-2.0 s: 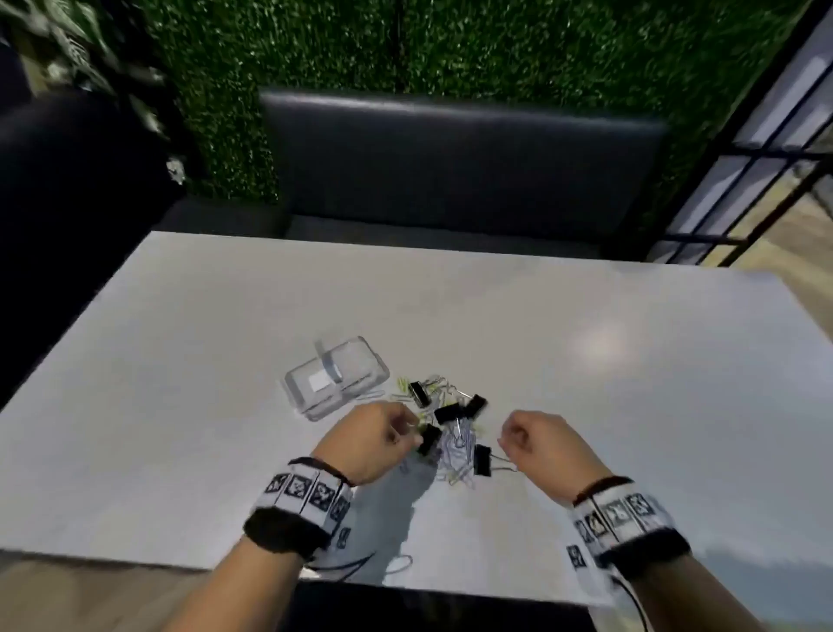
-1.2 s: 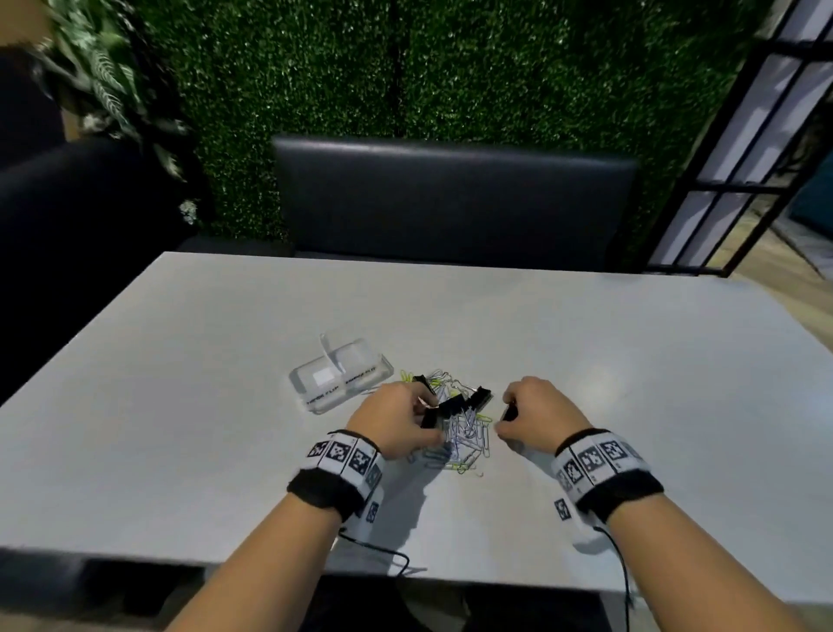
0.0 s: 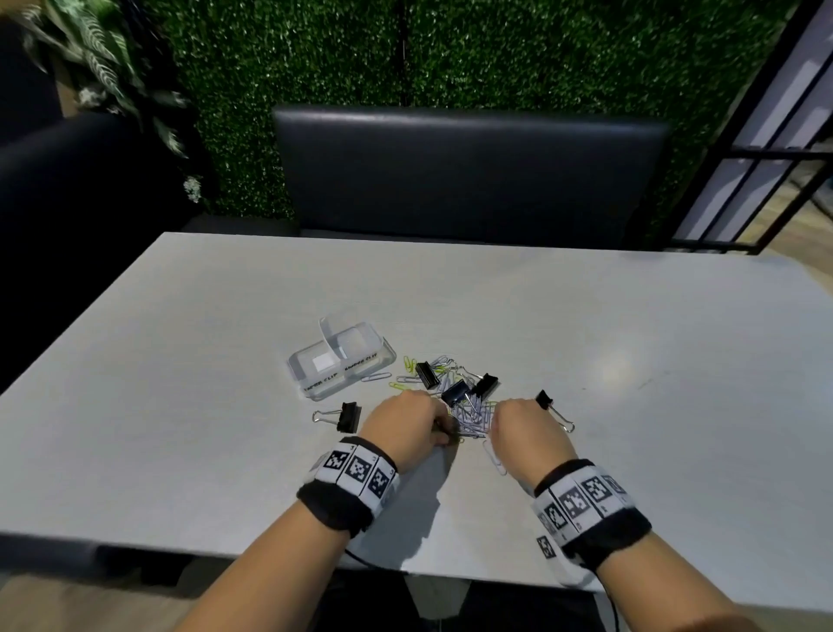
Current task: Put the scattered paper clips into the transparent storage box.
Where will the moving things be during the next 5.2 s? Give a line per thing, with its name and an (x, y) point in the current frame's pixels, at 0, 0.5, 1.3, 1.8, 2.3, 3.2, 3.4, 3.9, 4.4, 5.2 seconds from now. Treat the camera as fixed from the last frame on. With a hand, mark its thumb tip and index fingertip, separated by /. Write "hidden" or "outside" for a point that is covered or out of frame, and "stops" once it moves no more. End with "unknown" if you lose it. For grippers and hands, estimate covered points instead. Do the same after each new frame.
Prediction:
black binder clip: (427, 374) (427, 374) (427, 374) (427, 374) (426, 375) (378, 355) (375, 345) (373, 347) (362, 347) (362, 347)
black binder clip: (484, 386) (484, 386) (484, 386) (484, 386) (487, 376) (505, 345) stops
black binder clip: (454, 392) (454, 392) (454, 392) (454, 392) (454, 392) (454, 392) (454, 392) (477, 375) (500, 360) (503, 365)
transparent storage box: (341, 360) (341, 360) (341, 360) (341, 360) (341, 360) (341, 360) (318, 334) stops
left hand: (446, 434)/(450, 426) (435, 422)/(448, 426) (380, 358)/(383, 360) (304, 340)/(305, 342) (435, 386)/(438, 366) (389, 364)/(386, 356) (377, 353)/(380, 346) (381, 355)/(376, 333) (438, 378)/(433, 359) (454, 399)/(459, 397)
right hand: (512, 445)/(505, 452) (479, 463)/(495, 443) (416, 354)/(419, 358) (320, 342)/(320, 351) (468, 388)/(471, 366) (500, 351)/(508, 337) (505, 354)/(511, 342) (463, 395)/(468, 371) (498, 365)/(496, 357) (497, 402)/(495, 406)

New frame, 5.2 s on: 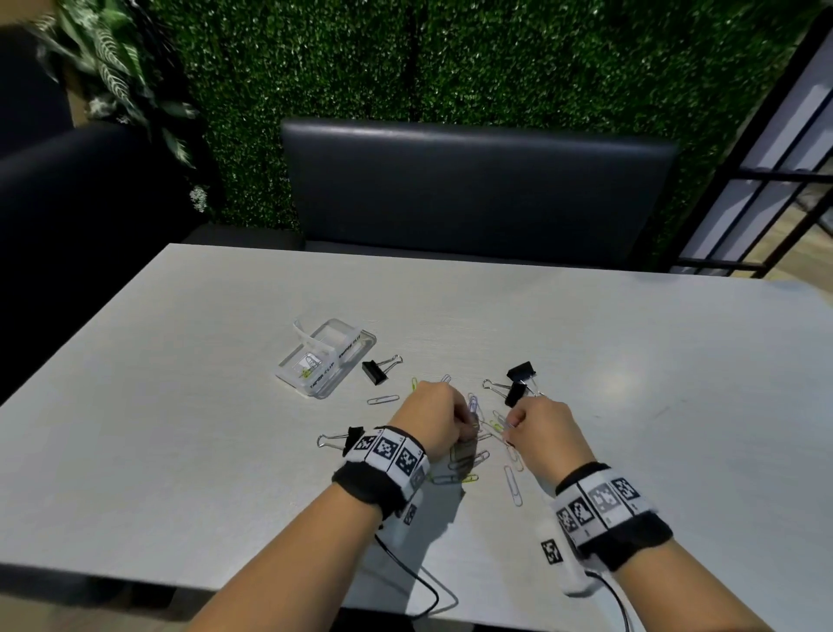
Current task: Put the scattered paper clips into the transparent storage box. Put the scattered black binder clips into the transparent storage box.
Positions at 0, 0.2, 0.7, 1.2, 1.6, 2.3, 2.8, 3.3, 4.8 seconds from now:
bunch of colored paper clips: (483, 437) (463, 438) (463, 438) (463, 438) (463, 438) (455, 419) (457, 421) (456, 415) (433, 446)
left hand: (466, 426)/(470, 424) (447, 401)/(444, 397) (300, 334)/(296, 333) (384, 363)/(396, 361) (422, 428)/(423, 419) (427, 419)/(433, 411) (422, 410)/(431, 409) (422, 402)/(429, 402) (356, 362)/(377, 359)
right hand: (509, 431)/(508, 436) (475, 399)/(481, 397) (320, 351)/(318, 355) (457, 353)/(436, 352) (474, 413)/(438, 409) (468, 409)/(468, 412) (460, 424)/(462, 405) (468, 393)/(468, 397) (423, 342)/(413, 343)

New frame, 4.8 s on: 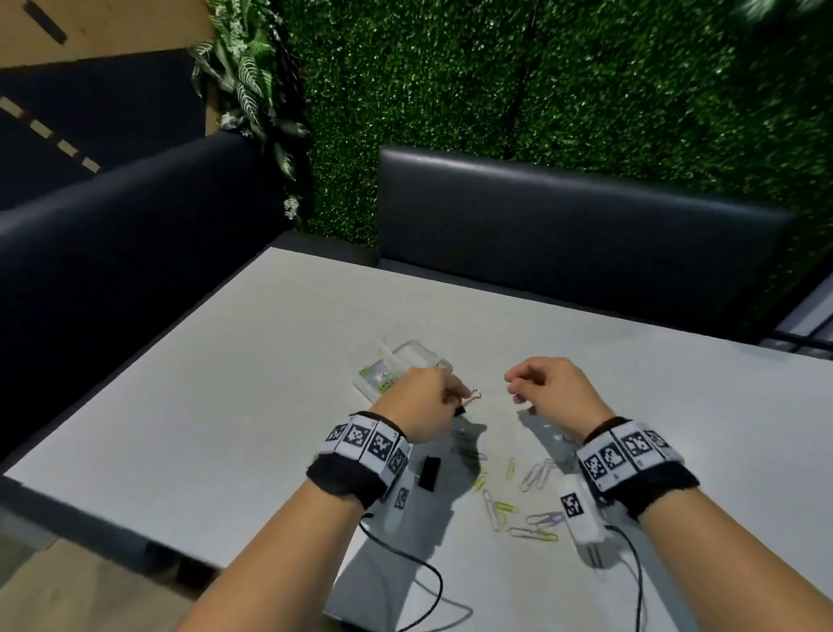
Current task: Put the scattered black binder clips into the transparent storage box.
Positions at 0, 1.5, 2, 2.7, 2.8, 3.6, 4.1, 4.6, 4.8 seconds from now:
bunch of colored paper clips: (518, 495) (550, 489) (550, 489) (464, 351) (430, 341) (555, 496) stops
left hand: (448, 393)/(467, 392) (519, 503)/(514, 470) (498, 483)/(505, 482) (403, 350)/(404, 357) (379, 331)/(378, 339) (506, 439)/(517, 437) (509, 504)/(507, 455) (524, 554)/(528, 464) (526, 511)/(536, 468)
right hand: (514, 383)/(505, 382) (559, 499)/(566, 479) (578, 484)/(576, 491) (469, 348)/(468, 352) (434, 347)/(434, 353) (590, 444)/(570, 440) (619, 503)/(588, 482) (551, 538)/(562, 477) (542, 522)/(554, 491)

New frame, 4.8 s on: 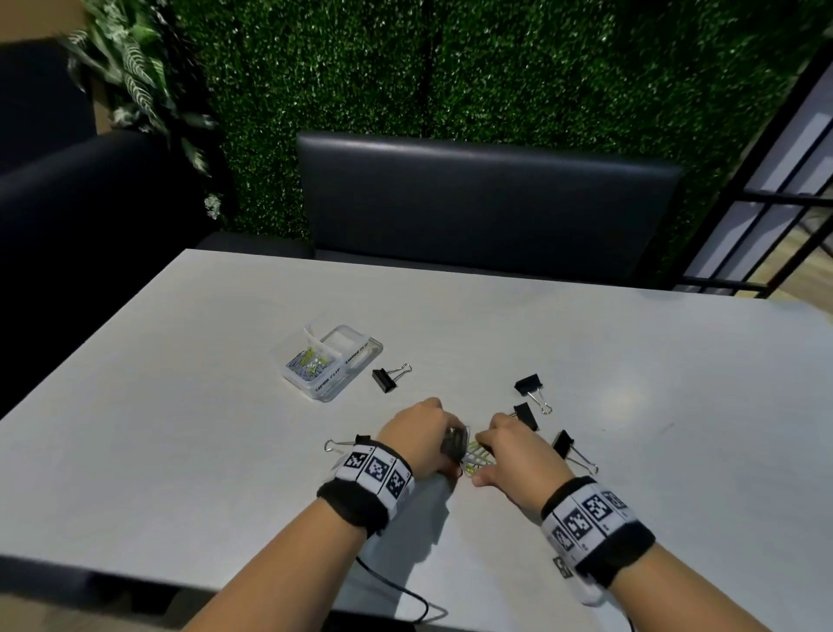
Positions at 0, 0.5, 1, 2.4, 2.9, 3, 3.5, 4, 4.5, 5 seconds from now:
bunch of colored paper clips: (474, 455) (474, 444) (458, 383) (463, 444) (460, 443) (457, 440) (464, 431) (306, 363) stops
left hand: (454, 469)/(463, 428) (440, 445)/(450, 447) (418, 411)/(422, 409) (436, 448)/(448, 433) (443, 461)/(451, 434) (433, 442)/(442, 436) (433, 428)/(436, 428) (302, 332)/(301, 334) (377, 364)/(380, 362) (471, 454)/(437, 446)
right hand: (471, 476)/(482, 447) (496, 445)/(494, 456) (464, 397)/(466, 399) (497, 449)/(462, 435) (478, 457)/(462, 429) (471, 453)/(464, 441) (478, 429)/(478, 437) (342, 338)/(347, 345) (420, 356)/(414, 359) (482, 480)/(504, 470)

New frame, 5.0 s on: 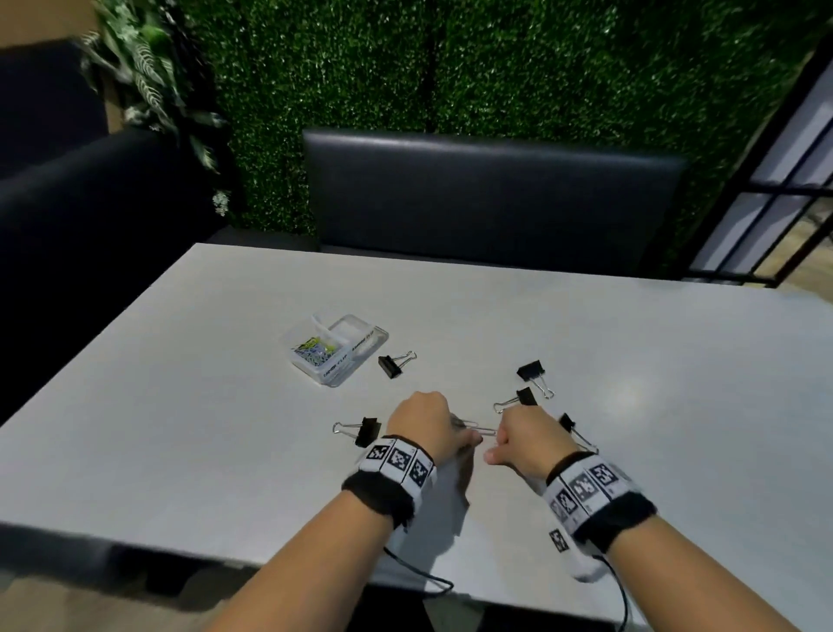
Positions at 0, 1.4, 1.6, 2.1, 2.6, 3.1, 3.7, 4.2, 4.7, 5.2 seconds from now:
black binder clip: (367, 431) (367, 431) (367, 431) (367, 431) (367, 431) (367, 431) (371, 417) (335, 291) (339, 308) (342, 323)
black binder clip: (391, 366) (391, 366) (391, 366) (391, 366) (391, 366) (391, 366) (386, 365) (381, 307) (360, 317) (339, 326)
left hand: (474, 434)/(441, 426) (476, 397)/(455, 400) (465, 407)/(454, 398) (470, 369)/(463, 402) (303, 311)/(316, 314) (314, 313)/(327, 325) (372, 434)/(370, 414) (343, 284)/(337, 284) (361, 287)/(366, 289) (523, 422)/(535, 391)
right hand: (485, 458)/(506, 450) (496, 426)/(497, 430) (497, 401)/(493, 397) (504, 371)/(500, 379) (371, 296)/(363, 319) (351, 302)/(349, 308) (396, 380)/(374, 357) (381, 318)/(382, 307) (388, 295)/(390, 298) (548, 420)/(567, 391)

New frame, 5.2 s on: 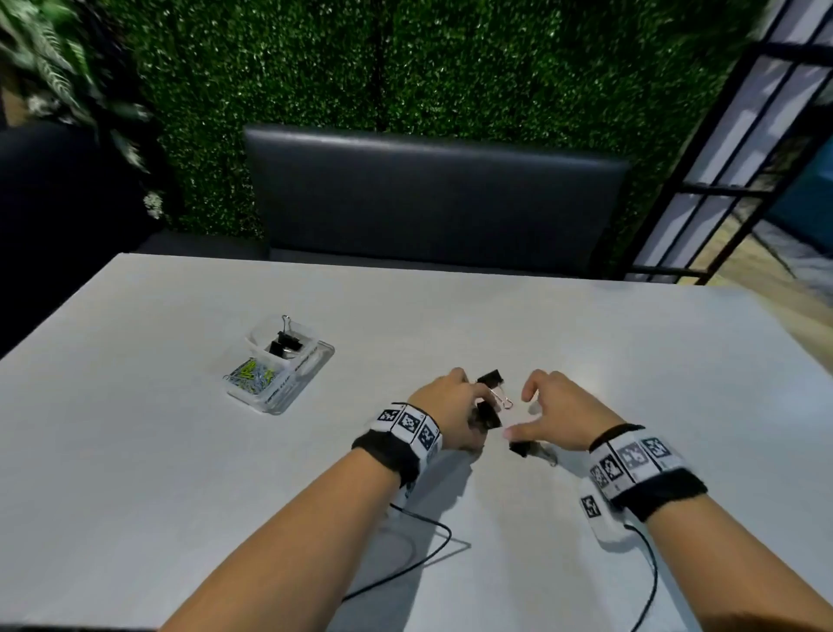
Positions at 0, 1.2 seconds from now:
black binder clip: (523, 447) (368, 300)
black binder clip: (491, 379) (345, 304)
black binder clip: (487, 414) (258, 298)
left hand: (482, 438)/(494, 404) (275, 304)/(270, 297)
right hand: (507, 435)/(525, 402) (336, 321)/(349, 302)

